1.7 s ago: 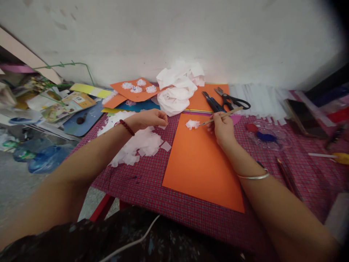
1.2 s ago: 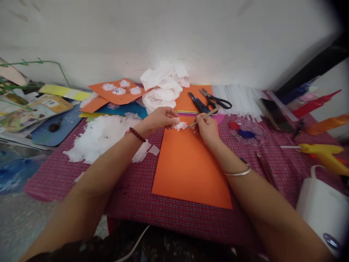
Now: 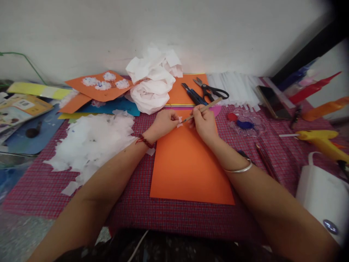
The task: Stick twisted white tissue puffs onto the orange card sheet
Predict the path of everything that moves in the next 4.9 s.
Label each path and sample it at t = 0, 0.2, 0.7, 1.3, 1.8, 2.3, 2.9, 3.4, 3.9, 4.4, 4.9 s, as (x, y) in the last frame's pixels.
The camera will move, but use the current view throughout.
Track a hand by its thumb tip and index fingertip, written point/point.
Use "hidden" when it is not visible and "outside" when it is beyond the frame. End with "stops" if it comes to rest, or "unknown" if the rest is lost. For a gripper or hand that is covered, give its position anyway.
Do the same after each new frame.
thin wooden stick: (202, 110) (200, 111) (197, 112) (202, 109) (201, 111) (200, 111) (195, 113) (193, 113) (197, 112) (185, 125) (200, 112)
small white tissue square: (151, 151) (151, 151) (151, 151) (151, 151) (150, 150) (159, 112) (161, 114) (170, 122) (176, 121) stops
left hand: (181, 121)/(177, 124) (181, 119)/(176, 124) (161, 118)/(164, 116) (161, 112)/(163, 113) (150, 152)/(151, 147) (159, 118)/(153, 115) (163, 115)/(160, 114) (170, 125)/(167, 122) (176, 125)/(174, 124) (170, 121)/(171, 120) (168, 118)/(166, 116)
right hand: (192, 105)/(193, 115) (190, 107)/(191, 116) (186, 109)/(188, 117) (194, 105)/(194, 113) (193, 105)/(193, 113) (190, 107)/(191, 115) (184, 110)/(187, 117) (183, 109)/(185, 116) (190, 107)/(189, 117) (176, 125)/(175, 128) (196, 105)/(194, 114)

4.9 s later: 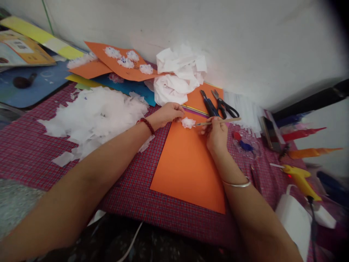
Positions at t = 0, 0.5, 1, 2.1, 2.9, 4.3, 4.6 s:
small white tissue square: hidden hidden (113, 159) (116, 155) (184, 123) (188, 125) (190, 124)
left hand: (183, 117)/(183, 115) (171, 124)/(172, 126) (107, 156)/(109, 158) (106, 161)/(106, 165) (182, 126)/(181, 122) (186, 126)/(187, 126) (188, 126)/(185, 123)
right hand: (216, 114)/(210, 122) (211, 117)/(209, 121) (211, 118)/(210, 121) (209, 119)/(209, 122) (211, 116)/(209, 122) (205, 116)/(203, 121) (208, 117)/(206, 124)

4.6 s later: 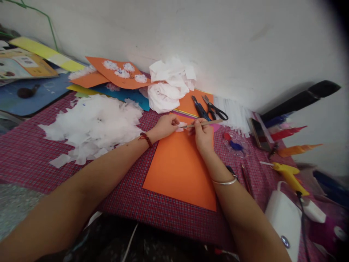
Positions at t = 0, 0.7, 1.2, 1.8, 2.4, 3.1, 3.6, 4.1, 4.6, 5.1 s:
thin wooden stick: (201, 124) (189, 131) (205, 123) (205, 124) (206, 124) (203, 125) (199, 124) (198, 124) (203, 125) (202, 125)
small white tissue square: (60, 161) (60, 161) (60, 161) (60, 161) (59, 158) (171, 111) (167, 115) (177, 126) (180, 125) (180, 125)
left hand: (180, 128)/(177, 126) (176, 123)/(176, 125) (176, 118)/(177, 121) (97, 184)/(105, 182) (47, 164)/(55, 165) (171, 118)/(167, 114) (167, 118)/(166, 118) (174, 126)/(177, 128) (175, 126)/(179, 124) (174, 125)/(179, 123)
right hand: (196, 118)/(195, 125) (182, 129)/(180, 131) (201, 119)/(199, 123) (199, 120)/(197, 124) (200, 121)/(197, 124) (195, 120)/(195, 125) (189, 121)/(190, 126) (190, 119)/(190, 124) (195, 118)/(193, 124) (192, 119)/(192, 126)

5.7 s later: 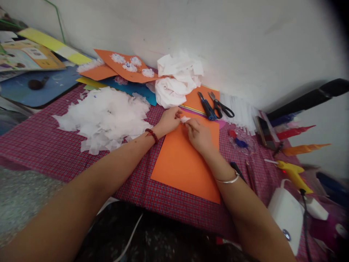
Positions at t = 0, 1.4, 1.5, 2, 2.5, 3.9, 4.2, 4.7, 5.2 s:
thin wooden stick: (193, 127) (208, 120) (208, 120) (209, 120) (205, 121) (214, 120) stops
small white tissue square: hidden hidden hidden hidden hidden hidden hidden (123, 146) (130, 144)
left hand: (177, 119)/(182, 114) (180, 117)/(178, 116) (180, 118)/(178, 116) (183, 122)/(180, 126) (183, 122)/(181, 125) (204, 148)/(209, 153) (147, 180)/(148, 181) (122, 152)/(119, 156) (131, 139)/(132, 142)
right hand: (187, 125)/(184, 125) (200, 114)/(199, 121) (201, 114)/(199, 121) (200, 114)/(198, 121) (197, 117)/(194, 124) (202, 119)/(202, 121) (203, 119)/(201, 121) (202, 119)/(200, 121) (205, 114)/(200, 117)

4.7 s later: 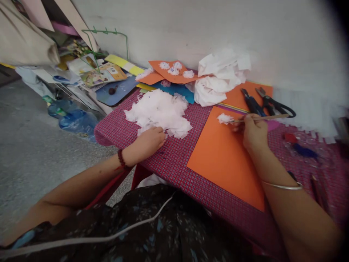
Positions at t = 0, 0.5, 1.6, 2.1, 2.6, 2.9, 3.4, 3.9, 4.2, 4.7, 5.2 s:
thin wooden stick: (258, 119) (263, 118) (255, 121) (253, 124) (263, 116) (259, 119) (259, 119) (259, 118) stops
small white tissue square: (166, 135) (174, 133) hidden (228, 119) (226, 103) (221, 109) (220, 110) (219, 110) (219, 110) (227, 117) (228, 118)
left hand: (165, 140)/(162, 144) (175, 129)/(176, 131) (178, 132)/(177, 133) (227, 120)/(226, 122) (228, 103)/(225, 103) (223, 108)/(220, 108) (221, 109)/(219, 108) (220, 109)/(219, 109) (221, 109)/(218, 109) (220, 117)/(220, 117) (221, 118)/(220, 119)
right hand: (245, 117)/(242, 119) (250, 111)/(244, 114) (239, 113)/(232, 117) (234, 117)/(237, 116) (262, 106)/(245, 114) (246, 112)/(242, 121) (246, 111)/(243, 120) (246, 111)/(244, 120) (245, 111)/(242, 120) (251, 110)/(246, 119) (245, 112)/(241, 120)

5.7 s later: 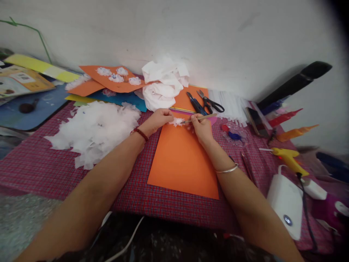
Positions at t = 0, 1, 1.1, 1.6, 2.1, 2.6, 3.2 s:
thin wooden stick: (200, 119) (200, 120) (199, 120) (196, 125) (205, 119) stops
left hand: (173, 122)/(173, 122) (175, 124)/(176, 124) (175, 123)/(176, 124) (174, 123)/(175, 123) (162, 84)/(164, 89) (118, 157)/(120, 158) (122, 160)/(120, 165)
right hand: (190, 114)/(191, 121) (189, 117)/(189, 124) (188, 118)/(187, 125) (186, 121)/(185, 126) (196, 113)/(194, 121) (194, 114)/(191, 121) (194, 117)/(191, 122)

